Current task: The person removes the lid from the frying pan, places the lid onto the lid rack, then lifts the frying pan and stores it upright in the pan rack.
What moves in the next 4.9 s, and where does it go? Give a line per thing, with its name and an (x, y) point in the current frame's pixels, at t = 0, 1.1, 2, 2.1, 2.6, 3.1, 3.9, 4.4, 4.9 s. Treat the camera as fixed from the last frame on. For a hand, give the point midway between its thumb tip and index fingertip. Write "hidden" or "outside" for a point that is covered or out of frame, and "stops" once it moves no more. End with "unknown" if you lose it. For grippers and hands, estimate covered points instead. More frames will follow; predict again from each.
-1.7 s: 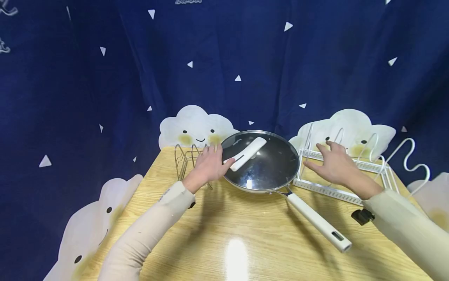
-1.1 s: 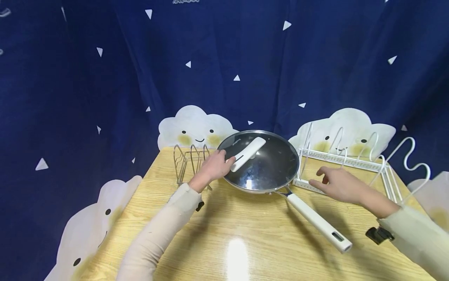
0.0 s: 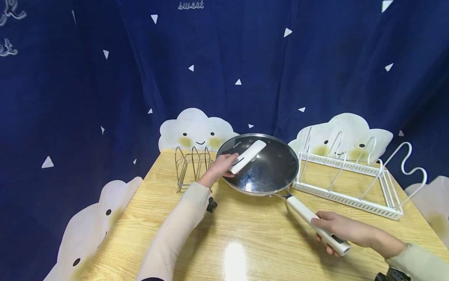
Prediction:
glass lid with white handle: (257, 162) (258, 162) (257, 161) (257, 161) (256, 158) (255, 149) (231, 132) (210, 123) (195, 115)
left hand: (241, 157) (247, 164) (250, 165) (250, 165) (249, 164) (246, 158) (225, 150) (212, 147) (204, 147)
right hand: (314, 223) (313, 224) (313, 224) (314, 224) (314, 223) (314, 216) (307, 185) (285, 173) (251, 172)

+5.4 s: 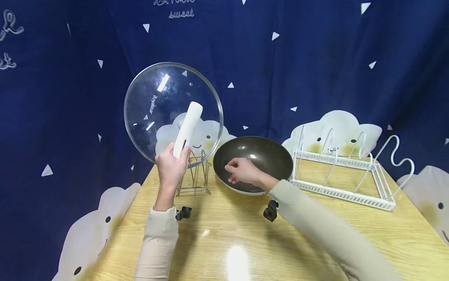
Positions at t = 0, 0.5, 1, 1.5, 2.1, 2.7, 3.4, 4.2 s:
glass lid with white handle: (174, 116) (161, 116) (154, 118) (158, 121) (160, 126) (166, 129) (171, 135) (175, 145)
left hand: (189, 146) (180, 146) (176, 150) (178, 151) (178, 156) (182, 156) (184, 157) (187, 162)
right hand: (228, 168) (214, 165) (209, 160) (204, 160) stops

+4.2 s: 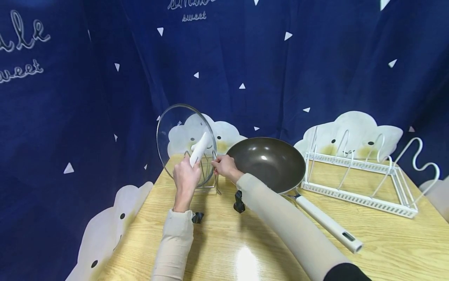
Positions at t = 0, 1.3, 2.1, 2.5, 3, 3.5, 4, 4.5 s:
left hand: (198, 162) (201, 162) (201, 163) (201, 163) (201, 162) (199, 152) (224, 157) (253, 178)
right hand: (214, 164) (214, 165) (215, 165) (214, 165) (216, 164) (230, 158) (262, 160) (292, 178)

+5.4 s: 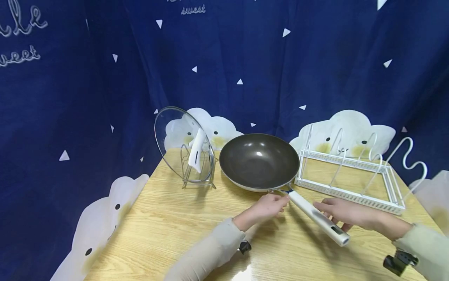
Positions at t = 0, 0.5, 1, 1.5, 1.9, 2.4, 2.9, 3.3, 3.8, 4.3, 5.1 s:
left hand: (289, 202) (297, 203) (310, 198) (310, 197) (307, 200) (303, 202) (298, 203) (295, 204) (289, 204) (285, 204) (281, 204)
right hand: (317, 209) (317, 221) (317, 221) (315, 222) (308, 224) (302, 224) (296, 226) (290, 226) (281, 227) (273, 227) (265, 222)

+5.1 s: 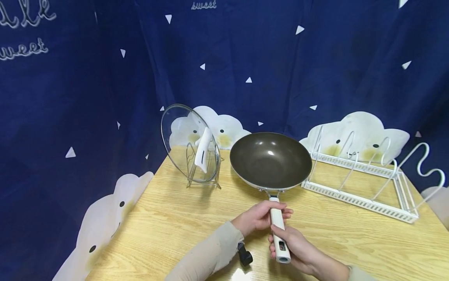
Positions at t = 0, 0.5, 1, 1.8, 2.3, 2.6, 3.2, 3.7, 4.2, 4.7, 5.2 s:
white frying pan with dark interior: (272, 163) (272, 163) (272, 163) (271, 163) (271, 163) (270, 162) (267, 150) (261, 140) (258, 135) (268, 123) (280, 116)
left hand: (288, 207) (288, 205) (286, 203) (283, 202) (285, 203) (286, 203) (288, 198) (284, 192) (284, 194) (294, 196) (305, 198)
right hand: (272, 226) (270, 226) (269, 225) (269, 222) (271, 227) (272, 230) (275, 232) (277, 234) (280, 237) (279, 238) (284, 232)

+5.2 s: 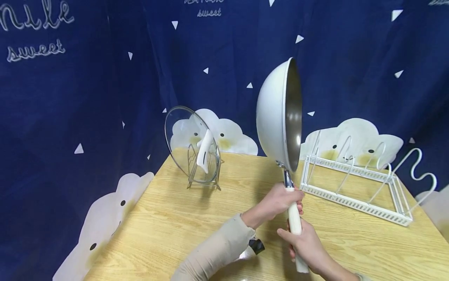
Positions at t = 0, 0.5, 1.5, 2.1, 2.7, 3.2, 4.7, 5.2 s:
white frying pan with dark interior: (280, 119) (303, 110) (358, 114) (357, 121) (361, 128) (362, 135) (348, 150) (345, 149)
left hand: (304, 198) (319, 199) (352, 209) (354, 209) (359, 210) (360, 210) (357, 210) (356, 209)
right hand: (283, 231) (297, 231) (324, 238) (328, 239) (333, 240) (336, 241) (337, 238) (336, 235)

